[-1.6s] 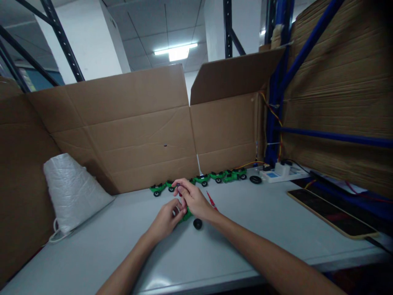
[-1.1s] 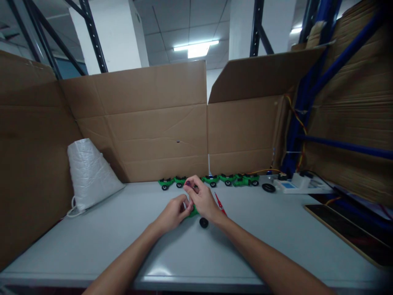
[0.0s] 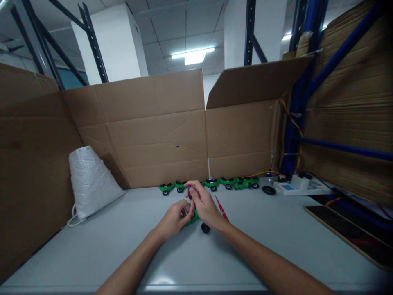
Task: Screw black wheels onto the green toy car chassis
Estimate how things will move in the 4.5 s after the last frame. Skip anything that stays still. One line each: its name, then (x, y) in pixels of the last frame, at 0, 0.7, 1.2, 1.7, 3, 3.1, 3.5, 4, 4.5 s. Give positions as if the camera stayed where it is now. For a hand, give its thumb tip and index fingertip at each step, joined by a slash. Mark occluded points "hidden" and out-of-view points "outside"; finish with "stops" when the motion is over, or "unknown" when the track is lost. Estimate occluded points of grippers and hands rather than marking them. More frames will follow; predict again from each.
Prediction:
green toy car chassis: (193, 218) (194, 217) (194, 219) (194, 220) (194, 212) (193, 212) (194, 212) (191, 211) (189, 208)
purple-handled screwdriver: (190, 193) (183, 193) (174, 197) (176, 199) (216, 189) (221, 193) (226, 203) stops
left hand: (193, 213)/(189, 216) (194, 214)/(189, 216) (194, 215)/(191, 217) (192, 216)/(192, 216) (189, 210)/(190, 211) (188, 210)/(189, 211) (187, 210)/(189, 211) (183, 206)/(186, 207) (184, 201)/(185, 201)
right hand: (191, 188)/(185, 186) (187, 191)/(187, 196) (187, 191)/(189, 196) (185, 196)/(191, 199) (210, 189)/(211, 187) (215, 189)/(215, 187) (223, 194)/(222, 190) (218, 198)/(213, 197) (217, 212)/(214, 211)

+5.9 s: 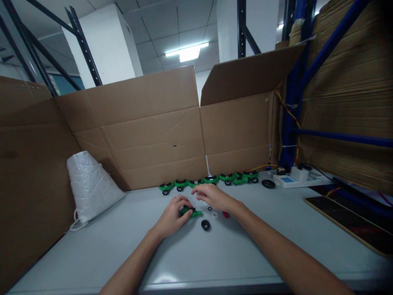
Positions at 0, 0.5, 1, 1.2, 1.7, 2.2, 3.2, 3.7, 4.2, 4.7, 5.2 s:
right hand: (198, 197)/(194, 198) (194, 198)/(194, 199) (192, 201)/(191, 203) (193, 203)/(190, 204) (193, 207)/(191, 209) (194, 209)/(192, 208) (191, 207)/(192, 209) (193, 206)/(193, 206) (193, 206)/(190, 210) stops

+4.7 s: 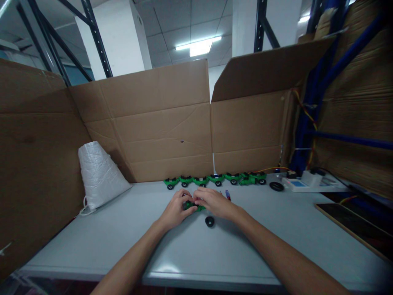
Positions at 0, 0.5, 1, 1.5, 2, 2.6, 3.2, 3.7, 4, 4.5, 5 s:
purple-handled screwdriver: (228, 196) (228, 196) (228, 196) (228, 196) (230, 202) (229, 199) (226, 198) (199, 184) stops
right hand: (197, 202)/(195, 205) (197, 201)/(194, 205) (197, 202)/(196, 205) (197, 205)/(197, 205) (224, 186)/(224, 185) (227, 190)/(229, 190) (223, 180)/(226, 179) (200, 182)/(199, 181) (199, 182)/(196, 178) (197, 183)/(195, 181) (197, 180)/(195, 180)

